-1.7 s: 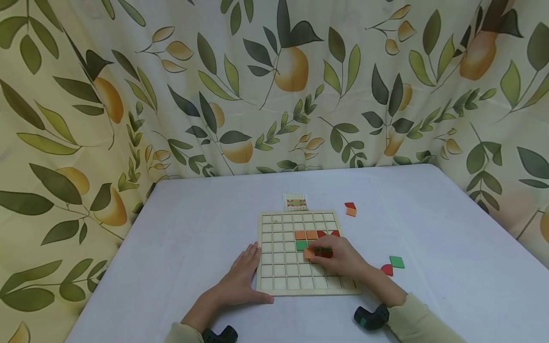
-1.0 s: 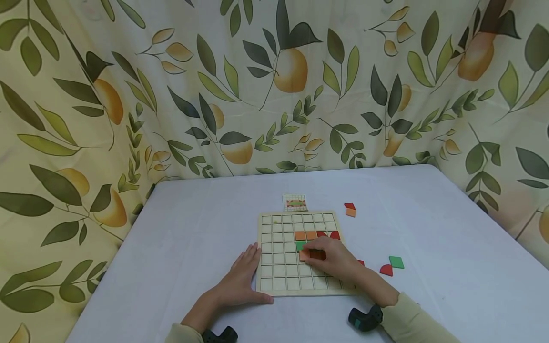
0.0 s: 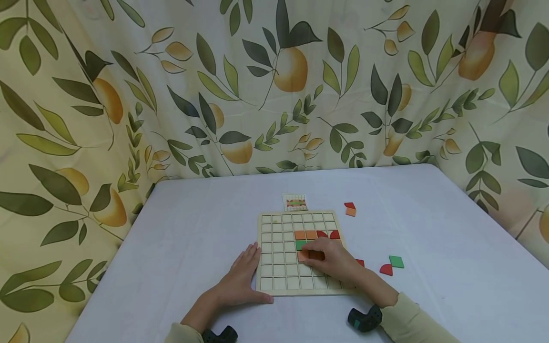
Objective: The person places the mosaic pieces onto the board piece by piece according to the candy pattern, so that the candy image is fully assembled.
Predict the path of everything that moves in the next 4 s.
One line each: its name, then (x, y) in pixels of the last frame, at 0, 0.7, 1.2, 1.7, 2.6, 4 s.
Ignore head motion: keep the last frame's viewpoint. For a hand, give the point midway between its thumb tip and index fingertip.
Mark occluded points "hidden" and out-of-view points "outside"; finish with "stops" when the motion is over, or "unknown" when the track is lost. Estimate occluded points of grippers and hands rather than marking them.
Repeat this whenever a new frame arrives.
right hand: (310, 255) (311, 254) (328, 232) (343, 210) (361, 201) (361, 206)

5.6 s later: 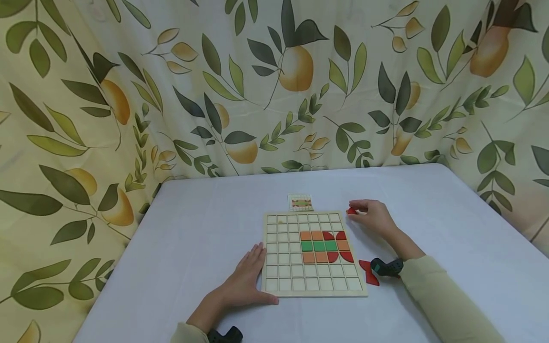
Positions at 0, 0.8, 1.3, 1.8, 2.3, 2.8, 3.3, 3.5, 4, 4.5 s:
red quarter-circle tile: (352, 211) (314, 224) (299, 232) (297, 234) stops
right hand: (359, 209) (320, 222) (304, 231) (301, 234) (304, 233) (305, 233) (304, 234) (304, 235) (305, 235) (309, 235)

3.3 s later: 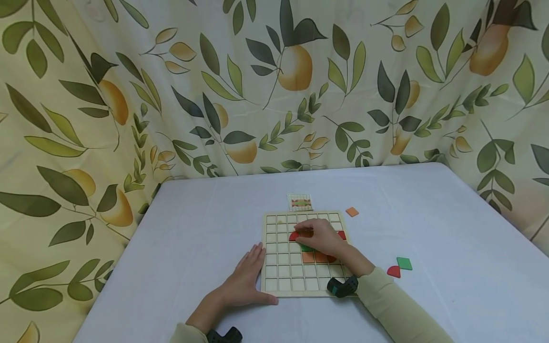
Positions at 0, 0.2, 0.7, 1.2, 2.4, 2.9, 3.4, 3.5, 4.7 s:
right hand: (304, 234) (304, 234) (304, 234) (308, 234) (358, 243) (379, 245) (398, 251) (401, 253) (412, 262)

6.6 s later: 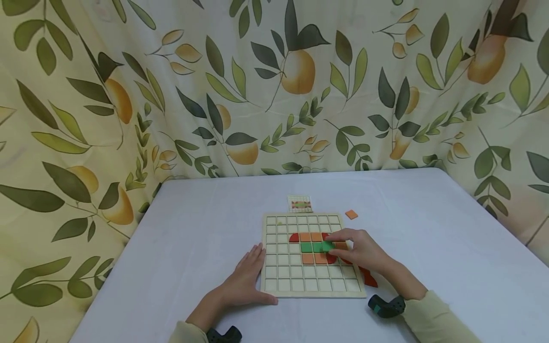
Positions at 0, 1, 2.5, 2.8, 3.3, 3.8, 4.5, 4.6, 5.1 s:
green square tile: (327, 246) (302, 245) (294, 247) stops
right hand: (335, 246) (310, 243) (302, 247) (302, 248) (303, 246) (318, 251) (355, 258) (360, 258) (379, 261)

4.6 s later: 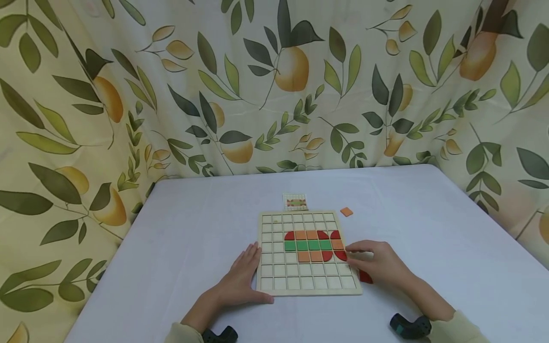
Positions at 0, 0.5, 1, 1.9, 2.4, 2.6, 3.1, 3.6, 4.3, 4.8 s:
red quarter-circle tile: hidden hidden (387, 270) (390, 267) (389, 263) (389, 263) (386, 262) (385, 259) (384, 258) (376, 255)
right hand: (355, 255) (373, 258) (387, 268) (396, 267) (392, 262) (392, 262) (391, 262) (394, 259) (393, 260) (384, 256)

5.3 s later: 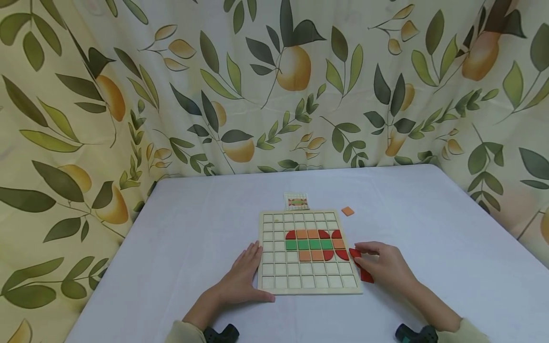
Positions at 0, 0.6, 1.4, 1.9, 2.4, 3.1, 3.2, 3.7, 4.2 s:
red quarter-circle tile: (355, 252) (328, 251) (298, 253) (293, 255) stops
right hand: (364, 252) (335, 250) (305, 253) (300, 255) stops

